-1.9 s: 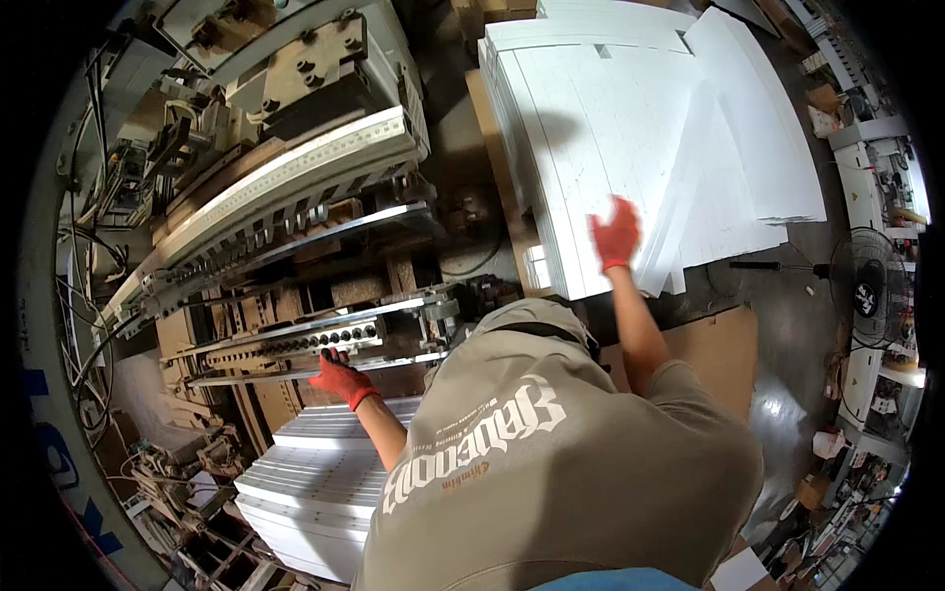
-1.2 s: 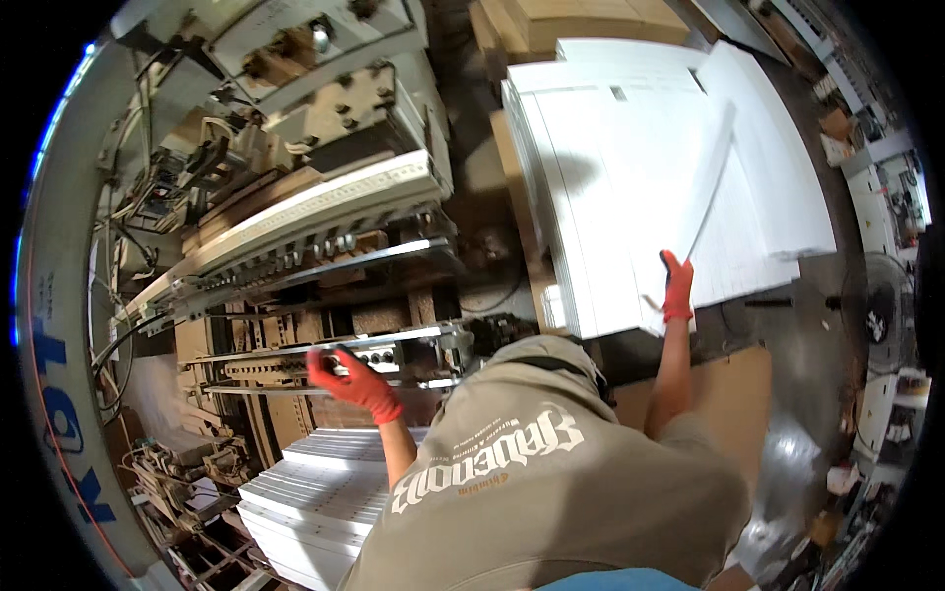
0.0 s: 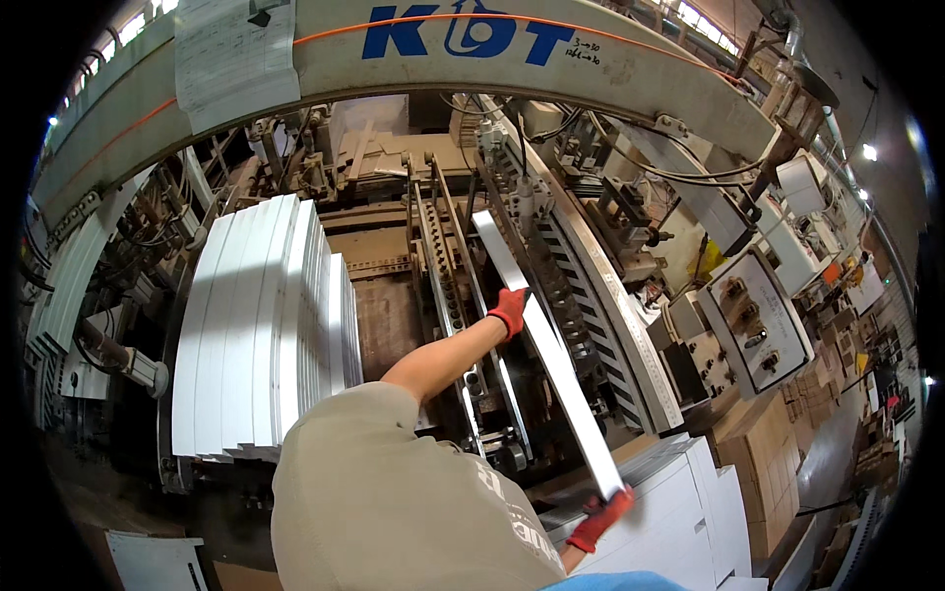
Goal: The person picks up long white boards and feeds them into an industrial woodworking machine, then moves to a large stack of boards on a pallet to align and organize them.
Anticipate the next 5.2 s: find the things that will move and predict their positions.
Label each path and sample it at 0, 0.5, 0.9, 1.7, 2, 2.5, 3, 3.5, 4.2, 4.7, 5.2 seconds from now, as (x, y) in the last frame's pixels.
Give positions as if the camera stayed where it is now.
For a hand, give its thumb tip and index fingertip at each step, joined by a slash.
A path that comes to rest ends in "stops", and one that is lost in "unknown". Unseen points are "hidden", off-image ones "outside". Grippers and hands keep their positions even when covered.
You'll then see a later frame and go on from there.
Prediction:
long narrow white board: (549, 347) (563, 301) (558, 280) (566, 297) (566, 297) (566, 297) (566, 297) (566, 297) (566, 297) (560, 287) (532, 282)
left hand: (519, 288)/(521, 293) (573, 318)/(562, 296) (572, 300)/(551, 279) (560, 306)/(559, 322) (560, 307)/(557, 318) (569, 315)/(569, 328) (573, 329)/(576, 337) (562, 310)/(562, 323) (558, 325)/(560, 335) (560, 342)/(570, 353) (555, 356)/(560, 359)
right hand: (626, 494)/(626, 486) (596, 420)/(597, 424) (581, 404)/(600, 400) (554, 407)/(575, 397) (513, 410)/(520, 399) (517, 411)/(529, 395) (523, 414)/(536, 399) (515, 409)/(527, 396) (534, 401)/(550, 392) (573, 393)/(594, 390) (538, 426)/(545, 414)

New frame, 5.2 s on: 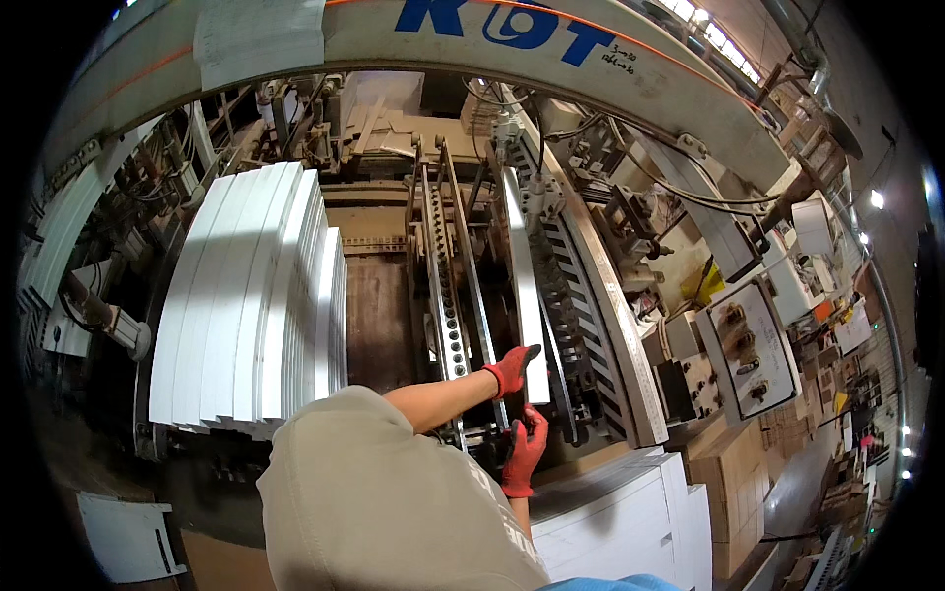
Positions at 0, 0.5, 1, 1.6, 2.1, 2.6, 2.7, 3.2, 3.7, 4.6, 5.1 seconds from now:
long narrow white board: (524, 278) (453, 269) (357, 311) (324, 321) (331, 309) stops
long narrow white board: hidden hidden hidden hidden outside outside outside outside (716, 544) (532, 340) (544, 303)
left hand: (539, 355)/(544, 358) (442, 356)/(440, 336) (368, 394)/(342, 374) (331, 392)/(311, 379) (388, 315)/(378, 306) (441, 334)/(423, 304) (443, 336)/(425, 305) (467, 340)/(458, 307) (541, 480)/(568, 466) (524, 330)/(512, 315) (546, 313)/(539, 288)
right hand: (518, 422)/(526, 412) (498, 410)/(507, 405) (500, 414)/(507, 409) (499, 416)/(505, 410) (504, 421)/(509, 413) outside outside outside (635, 565)/(655, 565) (590, 518)/(590, 514) (575, 444)/(574, 445)

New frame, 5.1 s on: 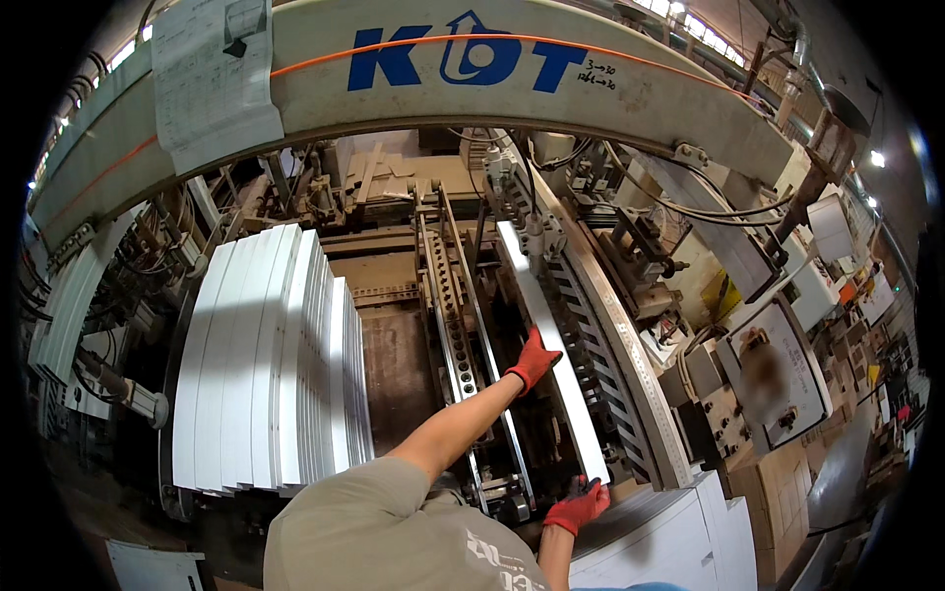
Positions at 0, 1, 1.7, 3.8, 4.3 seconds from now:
left hand: (560, 352)/(551, 326) (566, 356)/(569, 357) (546, 338)/(553, 344) (565, 364)/(565, 345) (564, 352)/(572, 360)
right hand: (602, 483)/(601, 483) (584, 449)/(599, 441) (528, 447)/(540, 441) (513, 461)/(520, 466) (521, 465)/(528, 467)

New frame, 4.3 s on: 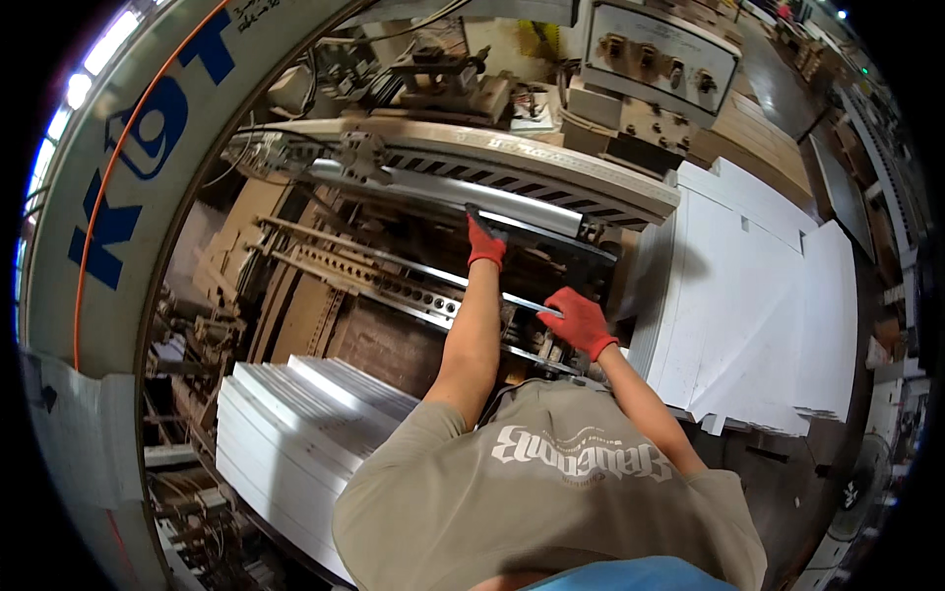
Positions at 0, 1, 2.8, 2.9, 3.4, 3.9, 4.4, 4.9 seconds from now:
long narrow white board: (458, 194) (427, 222) (396, 446) (398, 438) (395, 441) (415, 442) (416, 441) (406, 423)
left hand: (469, 206)/(481, 202) (487, 246)/(498, 249) (474, 456)/(452, 453) (475, 451)/(454, 447) (475, 461)/(464, 446) (486, 462)/(481, 451) (480, 465)/(471, 443) (465, 442)/(458, 436)
right hand: (544, 314)/(550, 307) (567, 298)/(565, 293) (358, 359)/(364, 348) (365, 359)/(368, 347) (482, 319)/(477, 308) (542, 297)/(530, 280) (547, 309)/(541, 301) (550, 310)/(548, 303)

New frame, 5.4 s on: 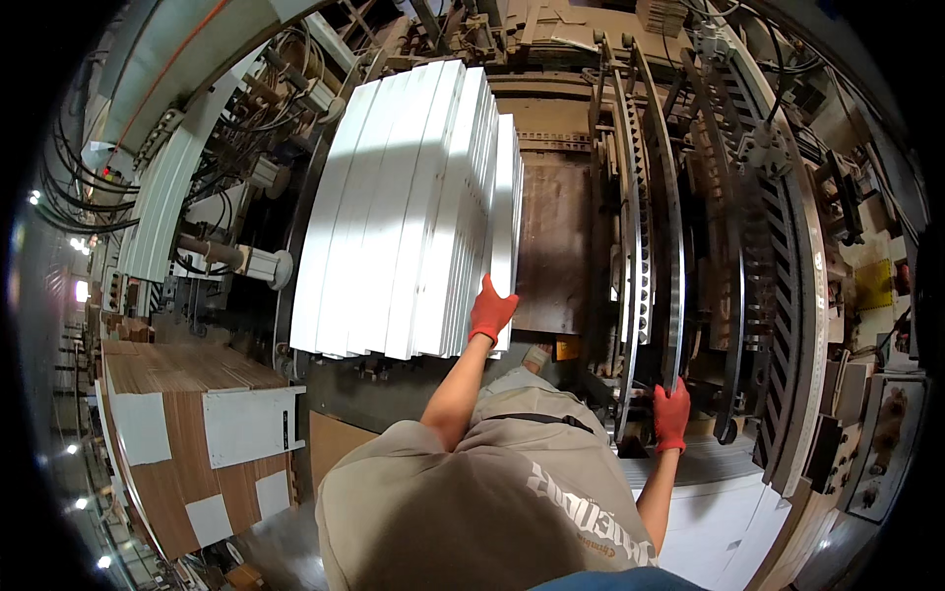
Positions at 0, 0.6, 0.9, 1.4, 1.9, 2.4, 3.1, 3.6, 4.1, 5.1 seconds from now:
long narrow white board: hidden hidden hidden (622, 583) (622, 583) (630, 579) outside outside (708, 445) (745, 267)
left hand: (514, 297)/(489, 279) (520, 333)/(529, 317) (517, 336)/(513, 324) (659, 272)/(666, 251) (669, 298)/(674, 287) (664, 289)/(668, 278) (674, 293)/(680, 275) (682, 518)/(709, 512) (679, 275)/(682, 283) (745, 293)/(737, 255)
right hand: (660, 386)/(664, 386) (659, 390)/(663, 391) (658, 389)/(662, 384) (667, 369)/(669, 368) (592, 511)/(591, 532) (571, 524)/(565, 542) (614, 551)/(620, 555) (702, 546)/(706, 552) outside (724, 400)/(724, 408)

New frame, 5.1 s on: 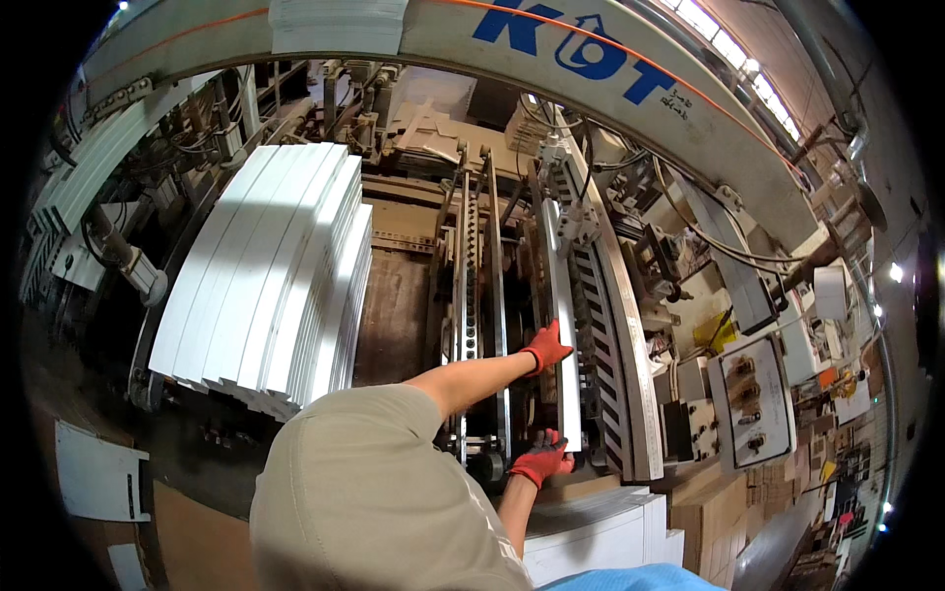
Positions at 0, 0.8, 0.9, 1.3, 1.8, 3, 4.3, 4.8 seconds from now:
long narrow white board: (564, 322) (572, 317) (560, 301) (574, 332) (574, 332) (574, 332) (566, 315) (497, 293)
left hand: (568, 347)/(558, 318) (562, 320)/(546, 300) (555, 327)/(549, 325) (559, 333)/(562, 341) (549, 325)/(550, 334) (561, 338)/(558, 352) (561, 368)/(565, 382) (479, 367)/(473, 355)
right hand: (565, 436)/(568, 445) (555, 420)/(573, 418) (554, 423)/(573, 419) (512, 418)/(525, 409) (496, 415)/(502, 410) (505, 420)/(522, 413) (533, 421)/(543, 417) (502, 420)/(512, 414)

